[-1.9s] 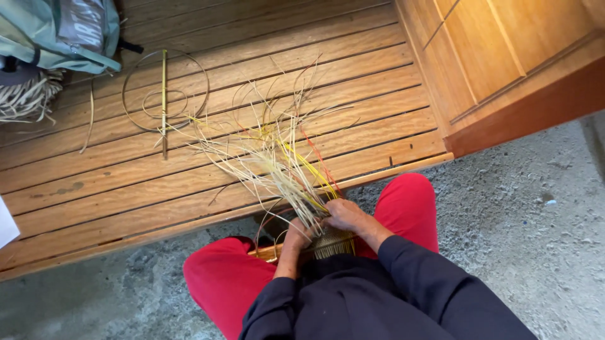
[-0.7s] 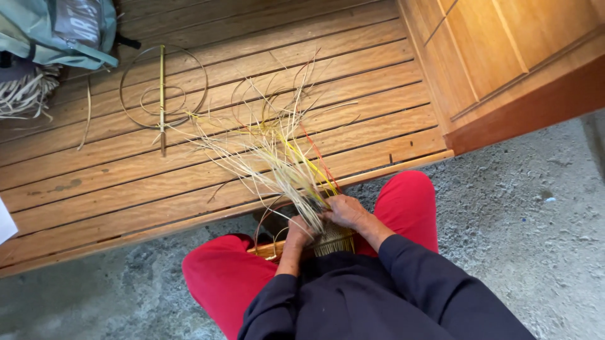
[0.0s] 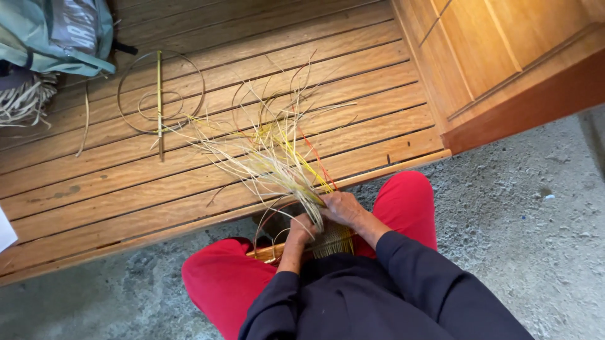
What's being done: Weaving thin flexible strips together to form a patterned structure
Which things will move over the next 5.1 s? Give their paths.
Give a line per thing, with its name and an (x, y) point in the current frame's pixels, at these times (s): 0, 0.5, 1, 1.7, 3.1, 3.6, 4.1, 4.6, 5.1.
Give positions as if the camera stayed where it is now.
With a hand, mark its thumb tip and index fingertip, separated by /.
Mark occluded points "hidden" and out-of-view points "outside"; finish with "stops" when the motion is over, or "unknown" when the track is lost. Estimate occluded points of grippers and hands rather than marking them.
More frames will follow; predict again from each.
left hand: (323, 223)/(316, 221) (327, 221)/(322, 219) (324, 219)/(318, 222) (324, 222)/(319, 222) (326, 217)/(321, 217) (320, 213)/(329, 217) (328, 216)/(322, 217) stops
right hand: (316, 211)/(325, 209) (328, 224)/(330, 217) (313, 209)/(321, 205) (324, 213)/(329, 208) (324, 216)/(331, 212) (328, 216)/(328, 211) (326, 219)/(330, 212) (336, 223)/(335, 216) (327, 212)/(331, 209)

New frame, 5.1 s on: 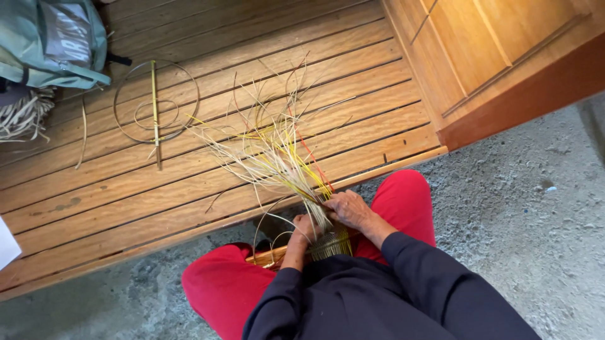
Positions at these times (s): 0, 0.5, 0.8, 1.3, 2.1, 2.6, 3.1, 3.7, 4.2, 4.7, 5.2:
partly woven bundle of cream, yellow and red strips: (313, 202) (315, 203) (316, 202) (316, 200) (317, 200) (316, 201) (321, 200) (319, 201) (322, 202) stops
left hand: (326, 224)/(323, 220) (325, 222)/(318, 224) (328, 221)/(320, 221) (327, 221)/(320, 218) (334, 212)/(323, 215) (324, 206)/(331, 209) (345, 217)/(332, 214) (338, 216)/(328, 215) (341, 215)/(334, 214) (333, 210)/(324, 209) (337, 213)/(325, 213)
right hand: (327, 213)/(331, 210) (333, 219)/(336, 214) (340, 221)/(338, 215) (328, 212)/(333, 206) (326, 205)/(334, 201) (333, 220)/(335, 213) (329, 202)/(330, 198) (334, 215)/(336, 209) (336, 215)/(340, 208) (338, 215)/(339, 209) (335, 207)/(337, 202)

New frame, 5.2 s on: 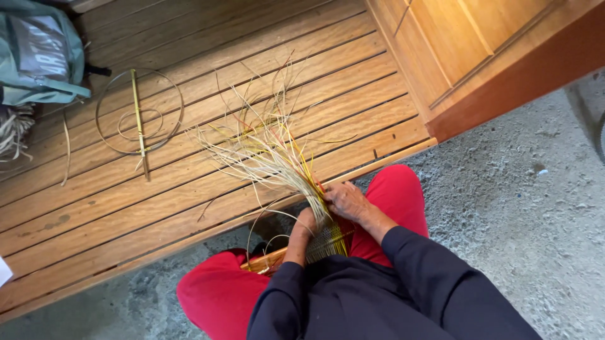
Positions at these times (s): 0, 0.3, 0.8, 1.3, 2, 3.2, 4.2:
left hand: (329, 212)/(317, 213) (331, 212)/(321, 214) (332, 212)/(324, 210) (332, 209)/(327, 210) stops
right hand: (325, 207)/(327, 202) (326, 210)/(331, 202) (328, 206)/(328, 202) (332, 211)/(331, 206) (324, 189)/(326, 189) (329, 210)/(331, 207) (333, 207)/(336, 205)

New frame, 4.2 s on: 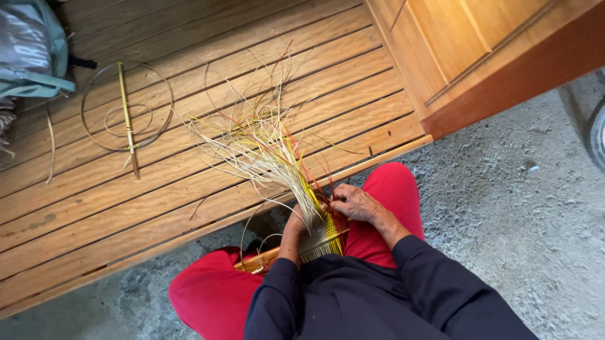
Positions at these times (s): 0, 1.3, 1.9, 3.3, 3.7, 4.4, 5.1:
partly woven bundle of cream, yellow and red strips: (310, 202) (307, 191) (303, 189) (314, 223) stops
left hand: (328, 206)/(325, 207) (326, 216)/(322, 211) (314, 197)/(322, 194) (285, 149)/(277, 130) (239, 160)/(226, 147) (284, 233)/(276, 221) (289, 232)/(280, 228)
right hand: (329, 205)/(332, 203) (301, 221)/(318, 205) (294, 213)/(286, 188) (403, 278)/(388, 252) (428, 299)/(434, 302) (441, 204)/(446, 208) (343, 220)/(346, 218)

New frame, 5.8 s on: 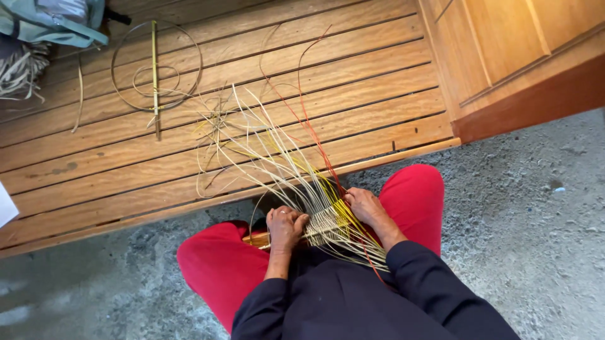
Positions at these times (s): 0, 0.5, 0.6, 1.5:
left hand: (310, 215)/(302, 218) (309, 217)/(303, 221) (308, 216)/(303, 222) (314, 207)/(314, 209)

